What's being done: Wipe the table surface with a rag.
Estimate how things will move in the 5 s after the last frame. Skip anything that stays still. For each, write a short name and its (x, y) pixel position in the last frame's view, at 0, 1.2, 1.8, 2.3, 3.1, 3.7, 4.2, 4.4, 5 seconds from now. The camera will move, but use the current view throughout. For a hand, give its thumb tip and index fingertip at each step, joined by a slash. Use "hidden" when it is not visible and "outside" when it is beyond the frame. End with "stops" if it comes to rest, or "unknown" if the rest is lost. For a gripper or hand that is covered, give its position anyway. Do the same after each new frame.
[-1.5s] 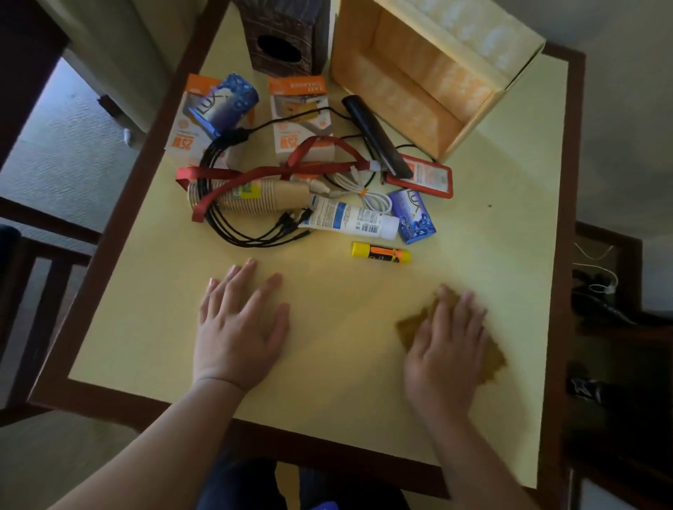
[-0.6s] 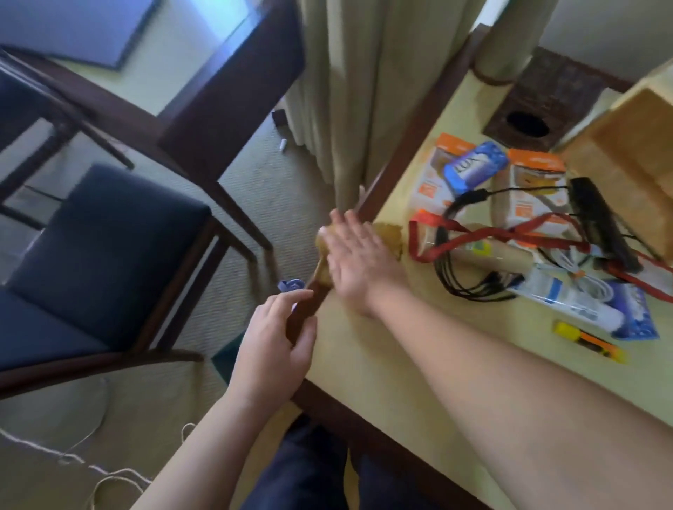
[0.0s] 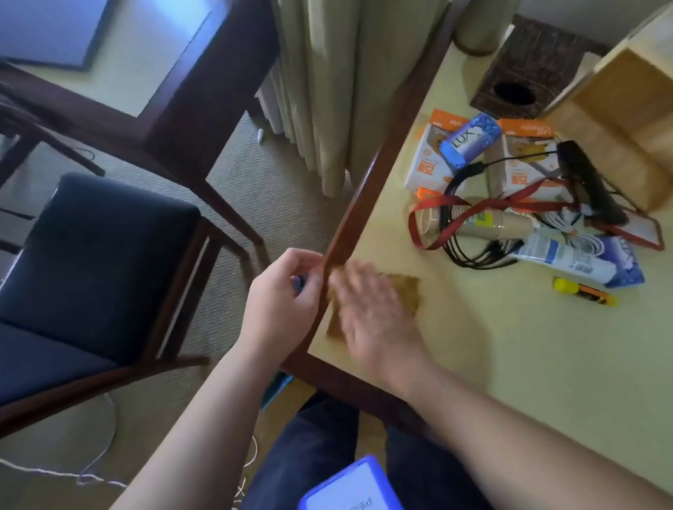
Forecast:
mustard yellow rag: (376, 305) outside outside outside outside outside (520, 327) (382, 265) (503, 378)
left hand: (316, 267)/(321, 258) (543, 310)/(505, 273) (538, 312)/(505, 276) (538, 311)/(507, 276) (545, 313)/(507, 277) (541, 311)/(510, 277) (380, 348)/(380, 330) (339, 339)/(340, 311) (376, 301)/(375, 282)
right hand: (345, 310)/(338, 271) outside outside (668, 368)/outside outside outside (401, 318)/(399, 280) (338, 273)/(323, 245) (398, 358)/(385, 317)

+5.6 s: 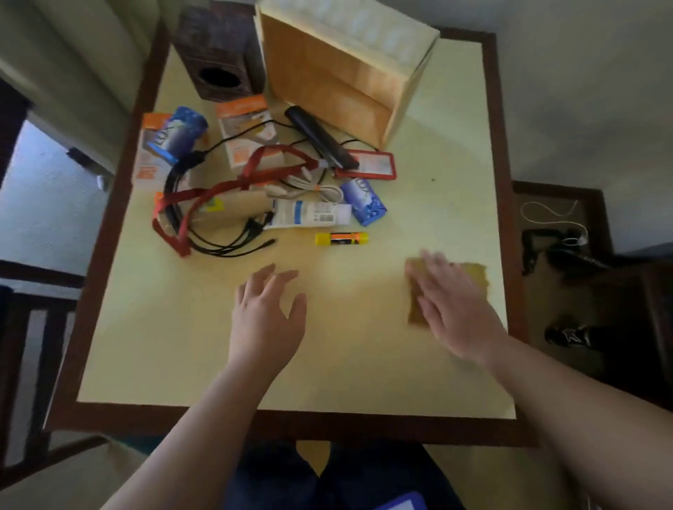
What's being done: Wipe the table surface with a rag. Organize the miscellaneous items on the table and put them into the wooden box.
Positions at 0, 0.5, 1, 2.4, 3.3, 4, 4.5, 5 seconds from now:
mustard yellow rag: (448, 292) (468, 311) (454, 106) (453, 81) stops
wooden box: (339, 68) (339, 68) (339, 68) (339, 68) (350, 43) (273, 352) (263, 323) (254, 320)
left hand: (301, 295)/(294, 270) (355, 256)/(304, 238) (353, 259)/(303, 238) (272, 113)/(264, 119) (245, 2)/outside (161, 315)/(150, 284) (164, 284)/(162, 260) (160, 275)/(154, 249)
right hand: (424, 296)/(414, 262) (444, 315)/(436, 279) (434, 101)/(436, 80) (372, 123)/(413, 105) (424, 78)/(480, 26) (363, 307)/(366, 278) (344, 289)/(353, 280) (290, 249)/(308, 201)

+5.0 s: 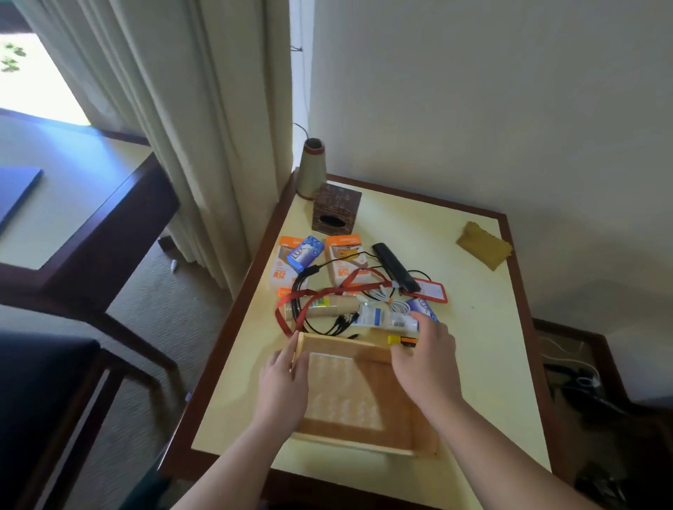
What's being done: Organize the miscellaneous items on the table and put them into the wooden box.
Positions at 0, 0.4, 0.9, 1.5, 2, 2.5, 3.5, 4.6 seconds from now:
blue Lux soap bar: (305, 253) (303, 252) (312, 266) (324, 281) stops
orange and white charger box: (286, 264) (286, 264) (286, 264) (289, 266) (291, 270) (314, 248) (334, 393) (329, 394)
left hand: (303, 347)/(294, 328) (300, 347)/(289, 326) (300, 347)/(290, 326) (301, 347)/(291, 326) (300, 346)/(290, 325) (303, 348)/(294, 327) (294, 340)/(297, 329) (352, 344)/(348, 336)
right hand: (399, 342)/(411, 311) (296, 282)/(288, 255) (304, 271)/(305, 256) (305, 261)/(294, 240) (305, 268)/(264, 262) (297, 268)/(330, 225) (311, 377)/(360, 364) (362, 256)/(369, 251)

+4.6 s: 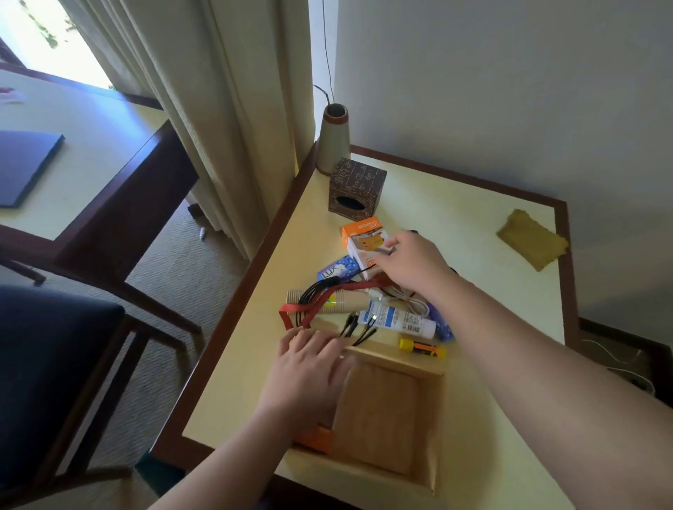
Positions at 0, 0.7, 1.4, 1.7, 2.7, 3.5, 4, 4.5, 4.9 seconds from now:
orange and white charger box: (368, 245) (350, 231) (377, 396) (362, 411) (369, 407) (361, 413) (360, 413) (365, 410) (364, 417)
left hand: (350, 354)/(348, 343) (340, 347)/(347, 342) (324, 341)/(330, 337) (325, 340)/(332, 338) (330, 346)/(337, 340) (331, 347)/(339, 342) (330, 346)/(339, 340) (331, 347)/(339, 340) (336, 349)/(340, 341)
right hand: (373, 252)/(383, 245) (335, 241)/(360, 203) (410, 447)/(358, 386) (397, 442)/(326, 419) (326, 410)/(411, 372) (332, 420)/(393, 382) (362, 441)/(384, 370) (337, 416)/(324, 364) (376, 392)/(363, 379)

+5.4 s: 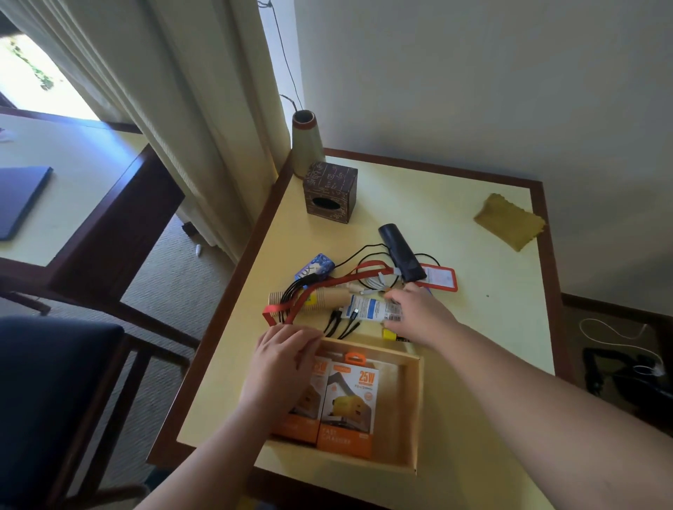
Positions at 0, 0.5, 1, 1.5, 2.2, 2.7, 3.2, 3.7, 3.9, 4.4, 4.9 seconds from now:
white lotion tube: (376, 309) (376, 307) (420, 365) (378, 385) (378, 399) stops
yellow glue stick: (393, 335) (393, 335) (393, 335) (393, 335) (393, 335) (393, 335) (393, 335) (393, 335) (393, 335) (401, 340) (408, 390)
right hand: (383, 321)/(383, 295) (382, 317)/(389, 294) (410, 375)/(418, 367) (376, 401)/(387, 388) (377, 441)/(380, 395) (396, 448)/(392, 418) (386, 441)/(380, 416) (405, 341)/(396, 343) (443, 311)/(433, 306) (406, 344)/(406, 336) (408, 399)/(405, 382)

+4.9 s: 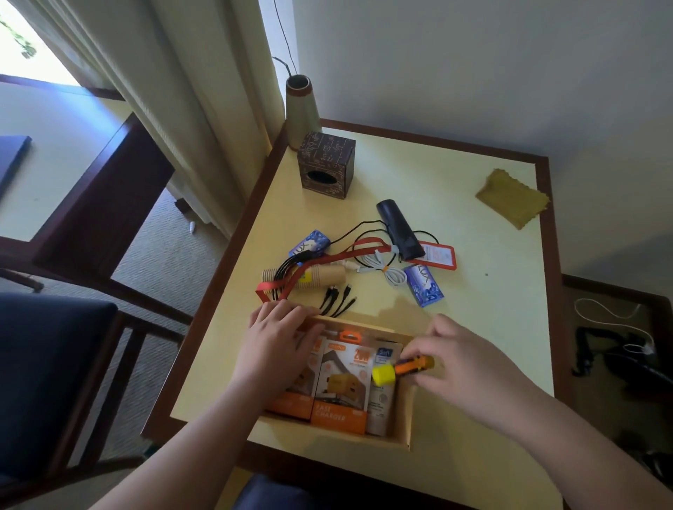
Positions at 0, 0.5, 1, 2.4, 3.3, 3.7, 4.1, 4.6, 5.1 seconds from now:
yellow glue stick: (403, 369) (372, 418) (372, 409) stops
small cream-colored tube: (350, 265) (350, 265) (350, 265) (348, 260) (375, 353) stops
right hand: (403, 377)/(400, 361) (400, 426)/(383, 404) (385, 389)/(358, 363) (351, 265)/(345, 257) (368, 347)/(374, 359) (388, 356)/(387, 357) (395, 373)/(378, 356) (386, 353)/(369, 354) (411, 289)/(430, 275)

